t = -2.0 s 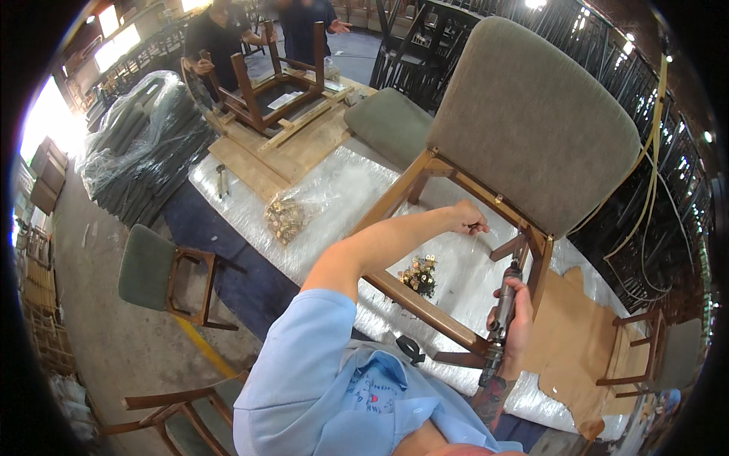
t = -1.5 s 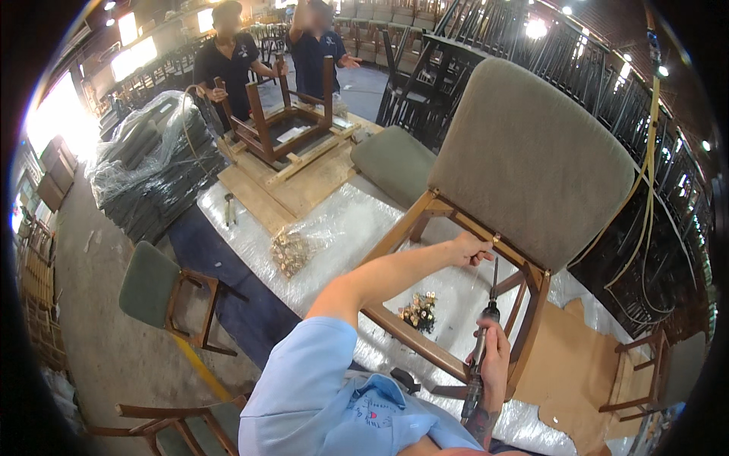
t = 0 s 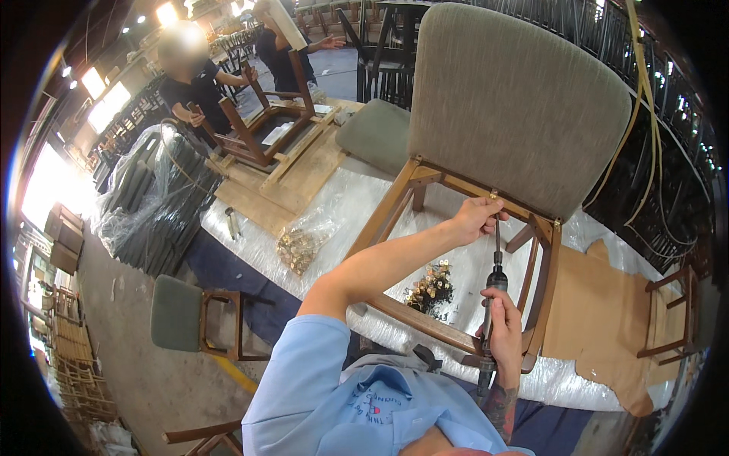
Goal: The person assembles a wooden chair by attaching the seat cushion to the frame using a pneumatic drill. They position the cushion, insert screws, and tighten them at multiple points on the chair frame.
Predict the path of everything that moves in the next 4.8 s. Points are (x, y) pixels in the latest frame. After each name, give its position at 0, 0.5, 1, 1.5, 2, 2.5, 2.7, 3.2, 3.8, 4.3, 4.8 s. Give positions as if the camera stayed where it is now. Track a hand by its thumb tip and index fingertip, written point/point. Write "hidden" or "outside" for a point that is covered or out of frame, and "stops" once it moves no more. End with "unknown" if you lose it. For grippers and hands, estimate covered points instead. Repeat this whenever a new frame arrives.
pneumatic drill: (493, 308) (493, 311) (497, 306) (487, 290) (485, 273) (484, 267) (480, 267) (483, 255) (498, 255) (487, 253) (439, 287)
left hand: (500, 203)/(501, 210) (503, 206)/(507, 209) (483, 195)/(487, 215) (498, 194)/(489, 211) (498, 199)/(491, 215) (500, 196)/(490, 211) (498, 195)/(489, 206) (500, 192)/(492, 206) (492, 195)/(493, 201) (457, 190)/(459, 191) (374, 189)/(384, 188)
right hand: (497, 300)/(484, 296) (497, 298)/(484, 293) (507, 291)/(491, 287) (501, 268)/(483, 266) (499, 248)/(482, 246) (501, 245)/(484, 240) (495, 241)/(479, 238) (496, 226)/(486, 218) (510, 221)/(497, 217) (501, 224)/(484, 222) (454, 259)/(436, 259)

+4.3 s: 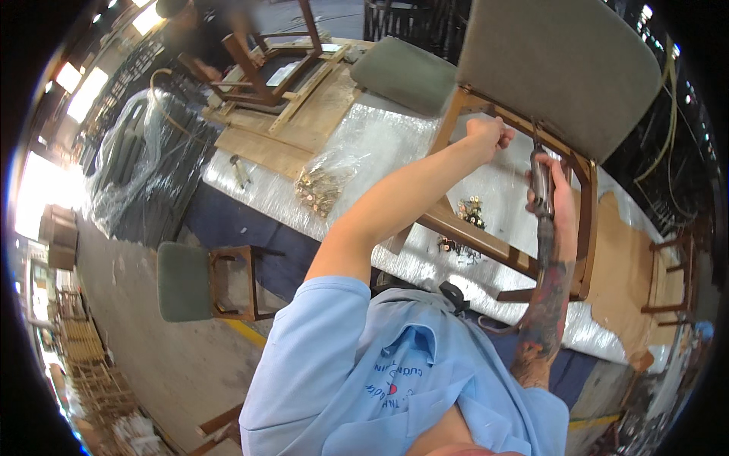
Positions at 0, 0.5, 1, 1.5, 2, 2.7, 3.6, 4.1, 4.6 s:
pneumatic drill: (542, 188) (511, 218) (498, 177) (480, 157) (480, 160) (474, 166) (478, 182) (492, 178) (520, 173)
small black screws: hidden (426, 138) (428, 129) (429, 120) (430, 113) (407, 107) hidden hidden hidden
left hand: (503, 126)/(505, 127) (426, 118)/(434, 117) (380, 157)/(384, 155) (403, 121)/(407, 125) (423, 96)/(428, 103) (415, 94)/(421, 98) (419, 90)/(428, 99) (490, 121)/(479, 162) (497, 135)/(490, 160)
right hand: (556, 160)/(538, 157) (526, 189)/(504, 189) (508, 158)/(491, 169) (481, 155)/(471, 163) (478, 151)/(466, 163) (473, 154)/(460, 165) (482, 165)/(464, 173) (492, 186)/(501, 137) (532, 199)/(543, 134)

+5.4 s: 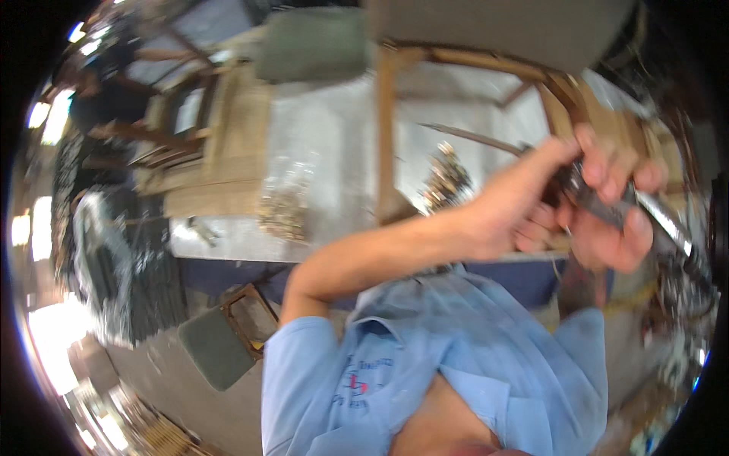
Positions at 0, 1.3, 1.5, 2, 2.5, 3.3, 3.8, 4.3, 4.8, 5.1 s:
pneumatic drill: (609, 203) (656, 117) (657, 115) (649, 81) (652, 75) (599, 51) (594, 89) (560, 74) (543, 65) (558, 73)
left hand: (572, 146)/(567, 216) (352, 185)/(354, 181) (351, 182)/(354, 180) (347, 163)/(351, 162) (344, 148)/(350, 142) (354, 82)/(366, 91) (338, 91)/(354, 103) (367, 77)/(382, 86) (357, 79)/(370, 89) (370, 79)/(383, 89)
right hand: (642, 249)/(659, 182) (626, 97)/(627, 78) (620, 92)/(622, 80) (615, 67)/(618, 62) (620, 65)/(624, 59) (569, 43)/(559, 9) (553, 89)/(539, 45) (598, 90)/(583, 43) (559, 77)/(549, 44) (558, 84)/(559, 53)

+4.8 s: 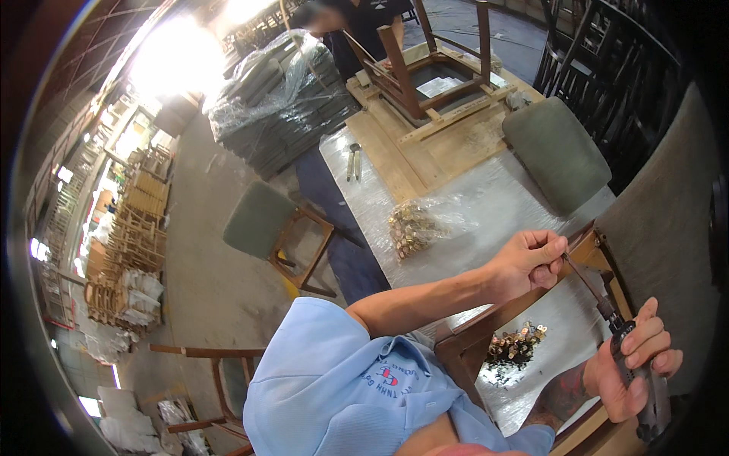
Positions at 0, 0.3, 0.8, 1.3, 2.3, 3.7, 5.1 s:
pneumatic drill: (638, 365) (639, 378) (627, 391) (614, 384) (588, 375) (633, 346) (654, 312)
small black screws: hidden hidden (560, 258) (560, 247) (562, 241) (520, 272) hidden
left hand: (556, 238)/(555, 253) (562, 247)/(560, 261) (569, 233)/(578, 244) (566, 219)/(575, 227) (570, 212)/(577, 220) (526, 257)/(527, 260) (540, 272)/(540, 289)
right hand: (635, 382)/(655, 357) (631, 383)/(654, 366) (616, 406)/(643, 375) (598, 384)/(630, 375) (578, 379)/(609, 373) (622, 340)/(650, 317) (632, 283)/(647, 270)

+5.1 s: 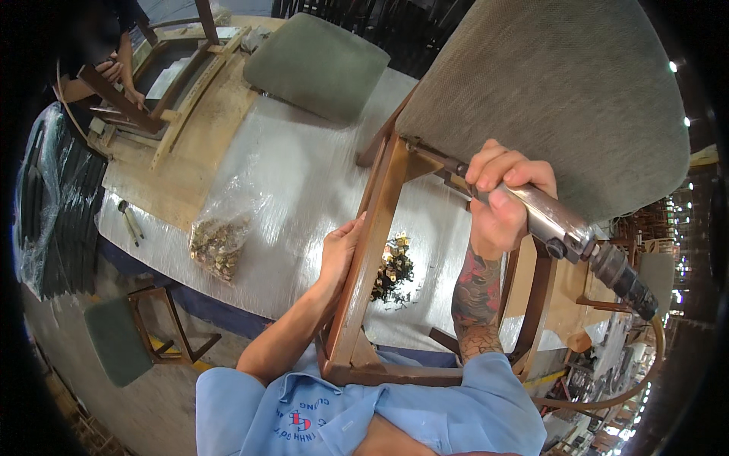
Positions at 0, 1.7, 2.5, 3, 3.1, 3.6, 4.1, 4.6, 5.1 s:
pneumatic drill: (547, 219) outside outside outside outside (536, 440) (633, 182) (615, 174) (598, 163)
left hand: (362, 212)/(373, 224) (284, 235)/(313, 245) (311, 227)/(341, 223) (317, 222)/(342, 220) (317, 221)/(342, 220) (331, 244)/(366, 244) (285, 251)/(290, 257) (313, 258)/(318, 261) (314, 247)/(318, 253)
right hand: (494, 195)/(511, 172) outside (410, 450)/outside (404, 451)/outside (404, 451)/outside (477, 423)/(499, 410) (603, 162)/(608, 154) (581, 155)/(583, 151) (570, 151)/(571, 150)

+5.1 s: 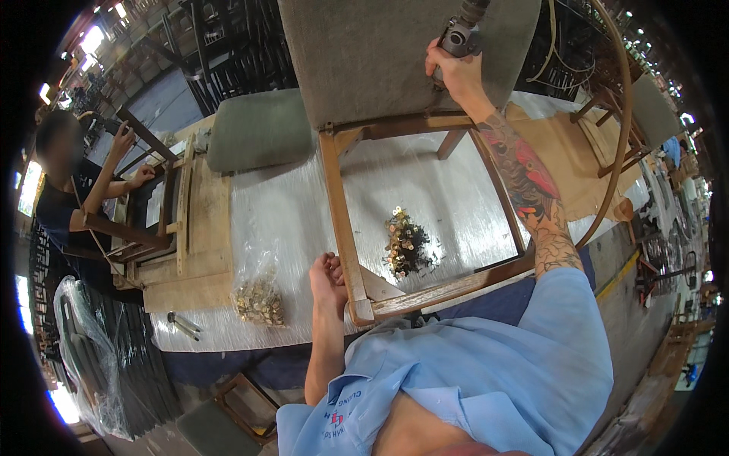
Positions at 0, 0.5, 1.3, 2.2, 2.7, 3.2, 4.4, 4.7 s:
pneumatic drill: (458, 40) (465, 40) (464, 36) (611, 148) hidden hidden (502, 256) (502, 256)
wooden chair frame with grey padded backrest: (408, 125) (408, 125) (408, 125) (408, 125) (408, 125) (408, 125) (212, 181) (170, 216)
left hand: (325, 252)/(330, 255) (324, 255)/(330, 258) (320, 271)/(325, 273) (409, 280)/(411, 281) (393, 240)/(407, 239) (393, 299)/(395, 299) (139, 322)/(145, 313) (188, 366)/(193, 356)
right hand: (431, 51)/(432, 50) (430, 54)/(433, 51) (423, 49)/(424, 51) (624, 149)/(611, 121) (543, 221)/(530, 226) (490, 201)/(484, 205) (315, 240)/(318, 249) (257, 250)/(256, 252)

